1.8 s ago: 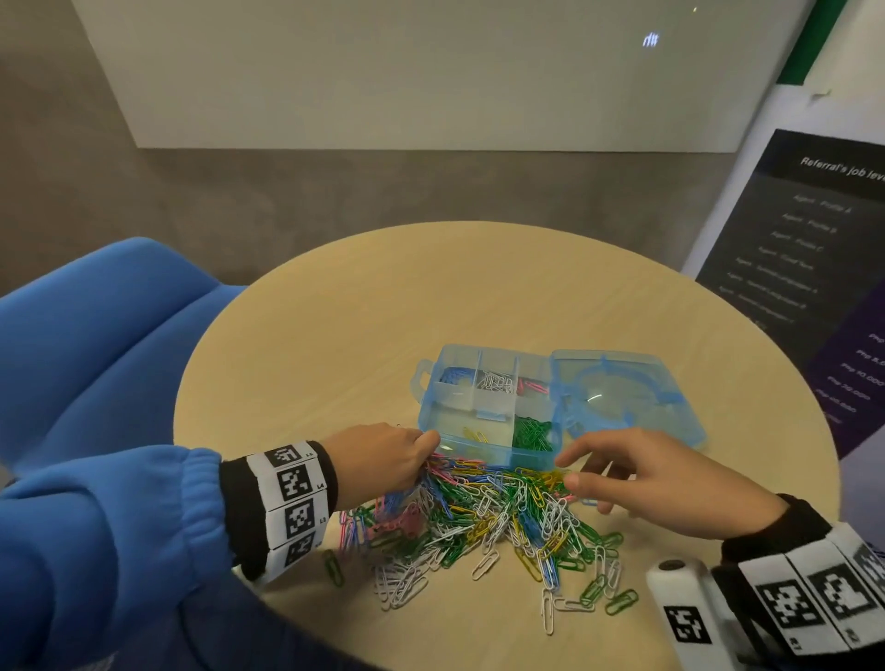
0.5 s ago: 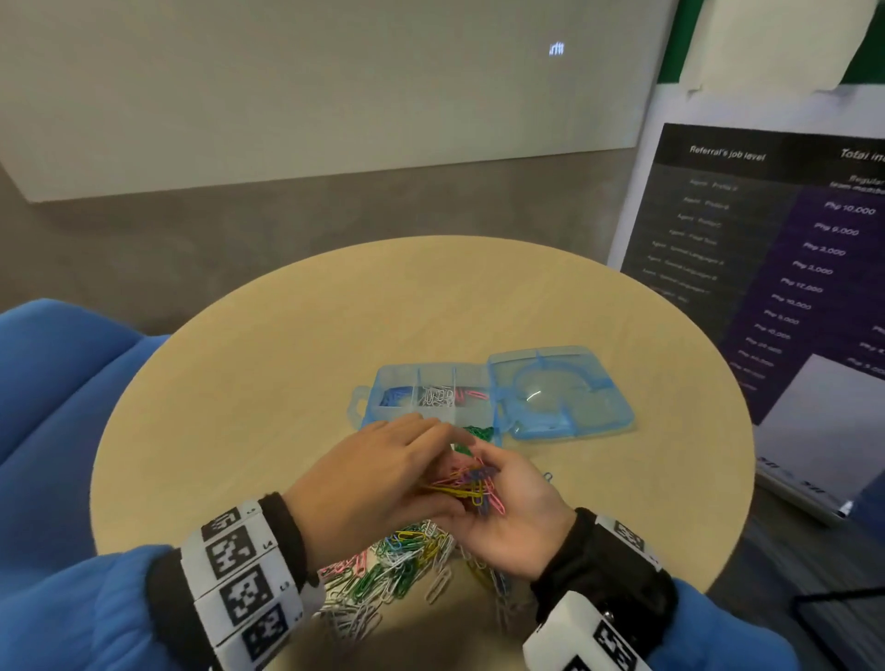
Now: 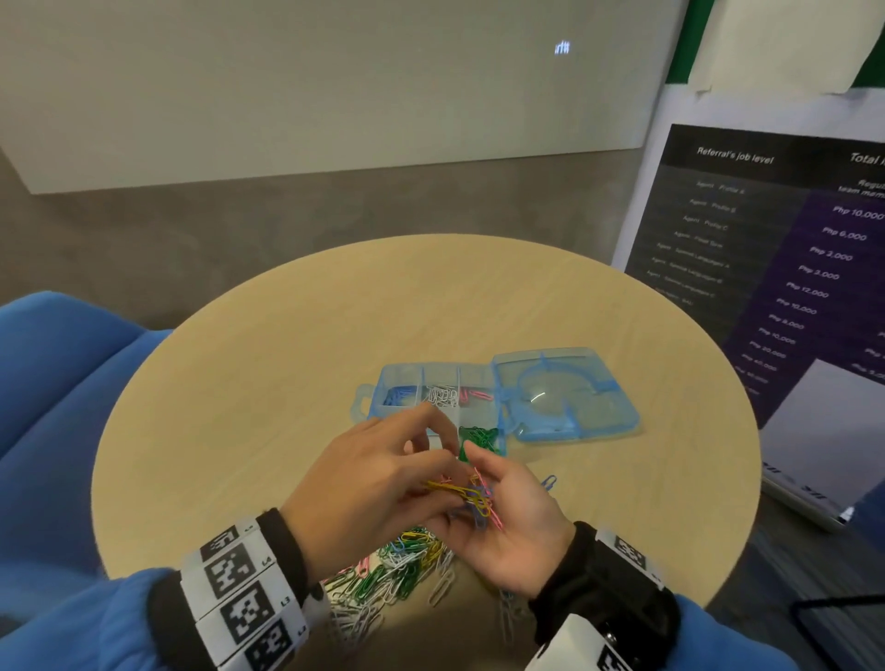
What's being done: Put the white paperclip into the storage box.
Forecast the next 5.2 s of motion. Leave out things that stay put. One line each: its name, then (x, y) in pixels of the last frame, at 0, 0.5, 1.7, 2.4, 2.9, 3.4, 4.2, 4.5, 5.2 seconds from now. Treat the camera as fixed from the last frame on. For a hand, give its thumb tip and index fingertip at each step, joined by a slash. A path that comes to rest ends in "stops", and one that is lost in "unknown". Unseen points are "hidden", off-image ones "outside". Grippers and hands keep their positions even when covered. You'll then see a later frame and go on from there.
bunch of mostly pink paperclips: (473, 497) (463, 508) (473, 504) (494, 470) (504, 474) (487, 476) (493, 483) (493, 485) (507, 470)
white paperclip: hidden hidden hidden hidden hidden hidden (450, 440) (454, 436) (464, 428)
left hand: (470, 500)/(472, 485) (433, 457)/(442, 459) (487, 474)/(482, 473) (434, 370)/(444, 364) (496, 472)/(495, 467) (478, 437)/(480, 439) (450, 428)/(449, 434) (460, 431)/(463, 432) (389, 365)/(397, 370)
right hand: (466, 437)/(407, 453) (448, 457)/(399, 474) (489, 427)/(424, 463) (514, 410)/(442, 433) (508, 408)/(438, 426) (499, 414)/(430, 436) (459, 436)/(445, 447) (452, 445)/(443, 450) (474, 430)/(461, 430)

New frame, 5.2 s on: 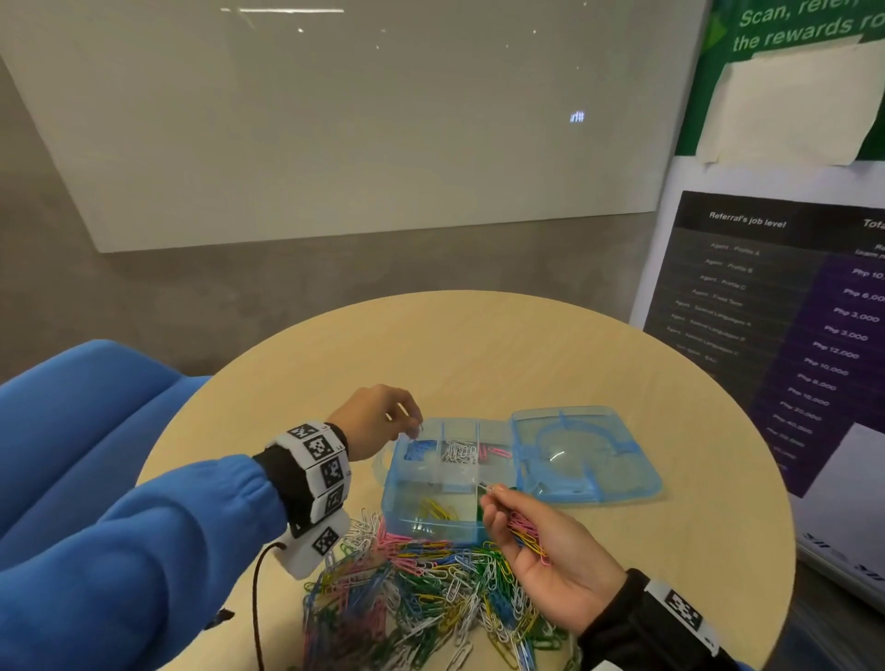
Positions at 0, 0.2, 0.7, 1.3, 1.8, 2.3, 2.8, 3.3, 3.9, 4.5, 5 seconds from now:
bunch of mostly pink paperclips: (526, 533) (525, 529) (534, 528) (534, 516) (531, 522) (542, 512) (561, 500) (558, 497) (542, 514) (537, 535) (539, 533)
white paperclip: (483, 487) (485, 485) (455, 443) hidden hidden hidden hidden hidden hidden hidden hidden
small cluster of pink paperclips: hidden hidden hidden hidden hidden hidden hidden hidden hidden (475, 467) (492, 421)
left hand: (411, 419)/(418, 424) (435, 417)/(434, 419) (466, 425)/(449, 437) (523, 511)/(533, 496) (506, 460)/(510, 461) (473, 437)/(475, 443) (493, 406)/(491, 416) (499, 449)/(508, 450) (518, 483)/(518, 481) (469, 459)/(468, 461) (496, 419)/(486, 423)
right hand: (492, 489)/(480, 489) (494, 485)/(483, 485) (516, 473)/(480, 479) (560, 451)/(488, 468) (549, 455)/(479, 477) (559, 451)/(493, 467) (576, 441)/(511, 453) (577, 440)/(510, 451) (556, 446)/(482, 465) (503, 477)/(468, 488) (503, 484)/(470, 488)

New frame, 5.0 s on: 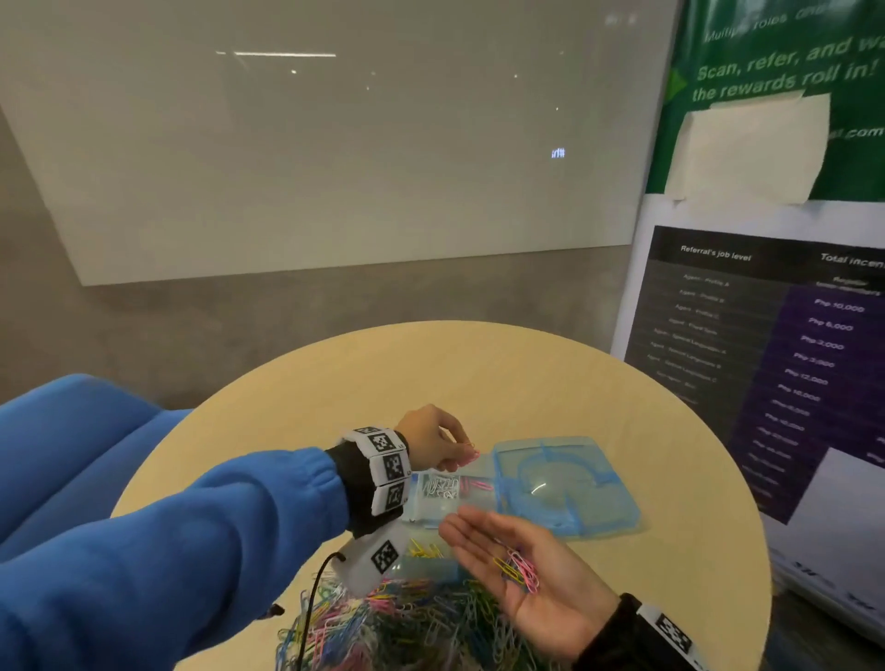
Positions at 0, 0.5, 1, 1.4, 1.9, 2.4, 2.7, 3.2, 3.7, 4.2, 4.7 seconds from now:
bunch of mostly pink paperclips: (519, 569) (526, 562) (525, 560) (533, 558) (522, 554) (527, 557) (536, 545) (530, 553) (524, 562) (538, 546) (536, 544)
small cluster of pink paperclips: (470, 455) (475, 470) (480, 486) (480, 486) hidden hidden hidden hidden hidden hidden hidden
left hand: (478, 451)/(467, 455) (478, 453)/(471, 460) (476, 442)/(479, 452) (443, 442)/(453, 460) (467, 488)/(478, 485) (471, 511)/(467, 511) (469, 515)/(474, 492) (536, 551)/(531, 542) (491, 471)/(493, 460) (473, 439)/(470, 439) (524, 539)/(535, 527)
right hand: (483, 519)/(449, 523) (488, 511)/(455, 516) (493, 508)/(456, 514) (520, 492)/(469, 510) (538, 479)/(470, 505) (543, 481)/(476, 503) (560, 475)/(497, 487) (549, 478)/(483, 497) (540, 482)/(475, 503) (558, 477)/(496, 493) (572, 468)/(482, 482)

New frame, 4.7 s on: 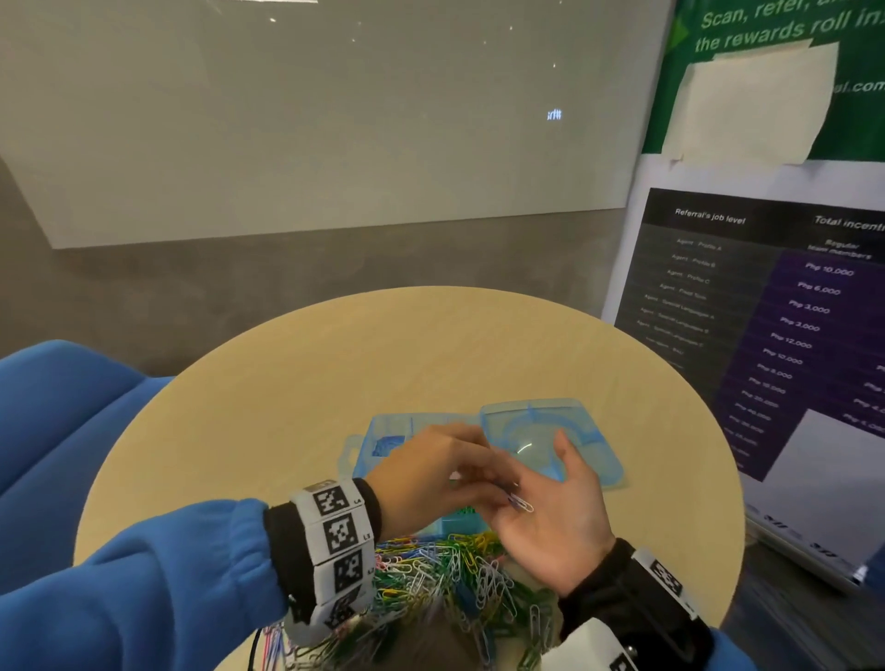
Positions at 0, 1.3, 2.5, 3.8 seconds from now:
left hand: (506, 496)/(517, 485) (369, 450)/(380, 449) outside/(481, 660) (453, 507)/(489, 510)
right hand: (555, 428)/(466, 443) (483, 354)/(463, 375) (450, 584)/(428, 539) (438, 543)/(429, 525)

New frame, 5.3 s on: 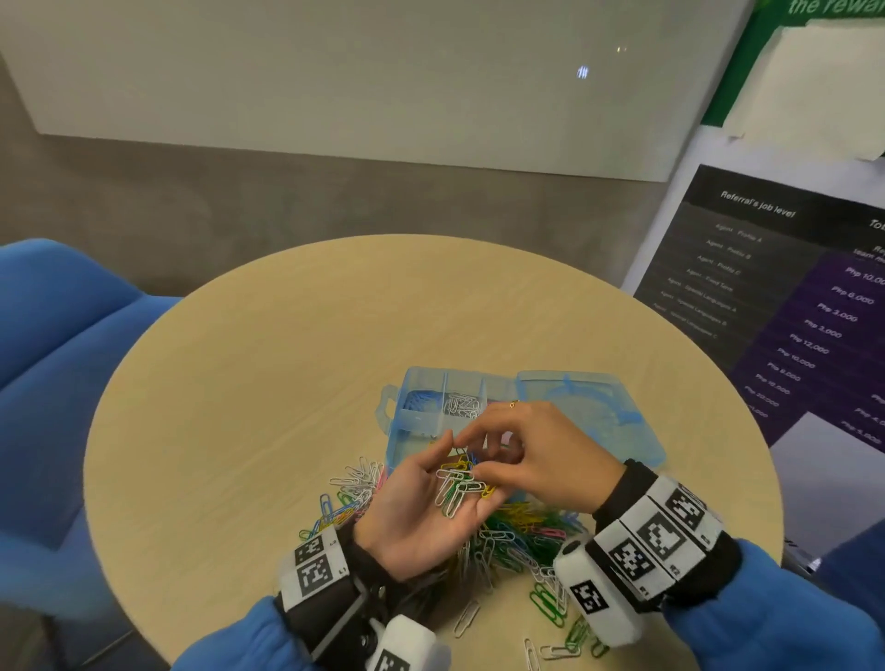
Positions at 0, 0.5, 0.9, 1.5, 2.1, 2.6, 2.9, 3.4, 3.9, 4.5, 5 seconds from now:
bunch of white, green and yellow paperclips: (459, 486) (448, 472) (439, 462) (414, 458) (433, 466) (474, 460) (471, 451) (445, 436) (451, 440) (448, 441) (439, 448)
left hand: (454, 438)/(501, 457) (446, 430)/(498, 432) (437, 422)/(479, 410) (422, 412)/(453, 394) (426, 413)/(479, 423) (468, 406)/(527, 431) (463, 406)/(515, 419) (417, 377)/(479, 391) (436, 392)/(486, 397) (417, 379)/(485, 393) (416, 387)/(480, 394)
right hand: (469, 470)/(456, 448) (458, 427)/(453, 428) (455, 399)/(452, 396) (444, 375)/(444, 373) (440, 439)/(442, 434) (488, 449)/(491, 448) (522, 401)/(521, 409) (477, 408)/(482, 418) (477, 402)/(483, 414) (420, 461)/(431, 424) (428, 424)/(431, 423)

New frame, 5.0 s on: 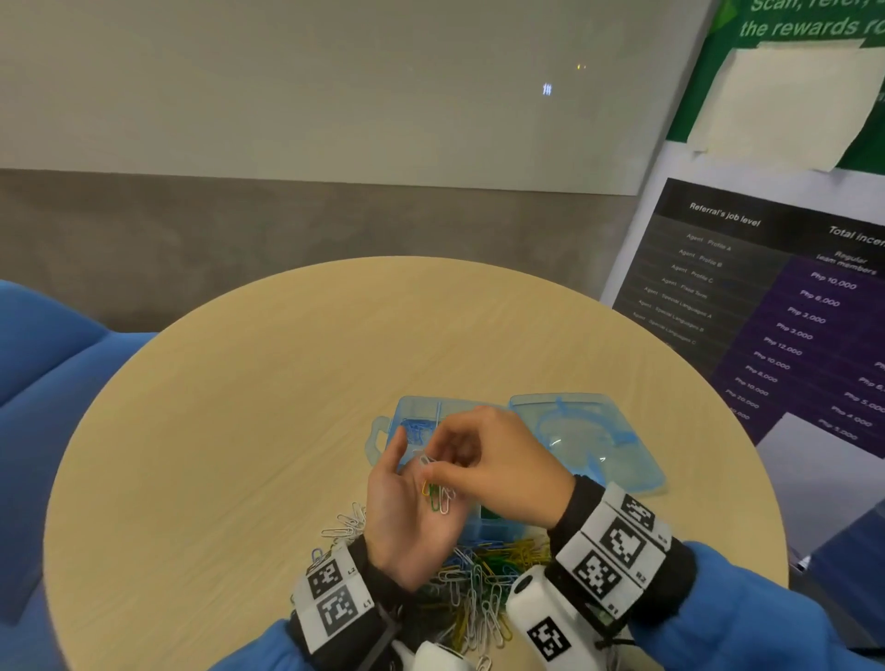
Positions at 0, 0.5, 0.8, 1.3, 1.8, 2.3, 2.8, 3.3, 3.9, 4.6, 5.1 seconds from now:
bunch of white, green and yellow paperclips: (437, 491) (384, 451) (394, 453) (406, 456) (423, 460) (429, 468) (424, 472) (422, 468) (433, 472) (380, 445) (401, 453)
white paperclip: (427, 462) (469, 370) hidden hidden hidden hidden hidden hidden hidden hidden hidden
left hand: (409, 426)/(476, 430) (353, 398)/(397, 388) (353, 413)/(408, 393) (366, 410)/(426, 397) (384, 410)/(446, 406) (395, 422)/(455, 433) (400, 421)/(459, 434) (390, 415)/(461, 428) (400, 417)/(466, 434) (351, 395)/(401, 396) (357, 405)/(433, 406)
right hand: (424, 467)/(428, 465) (468, 382)/(471, 379) (469, 405)/(462, 390) (396, 491)/(418, 478) (445, 434)/(446, 439) (441, 451)/(424, 444) (457, 399)/(453, 402) (423, 473)/(426, 455) (432, 448)/(434, 448) (453, 422)/(461, 424) (388, 477)/(408, 463)

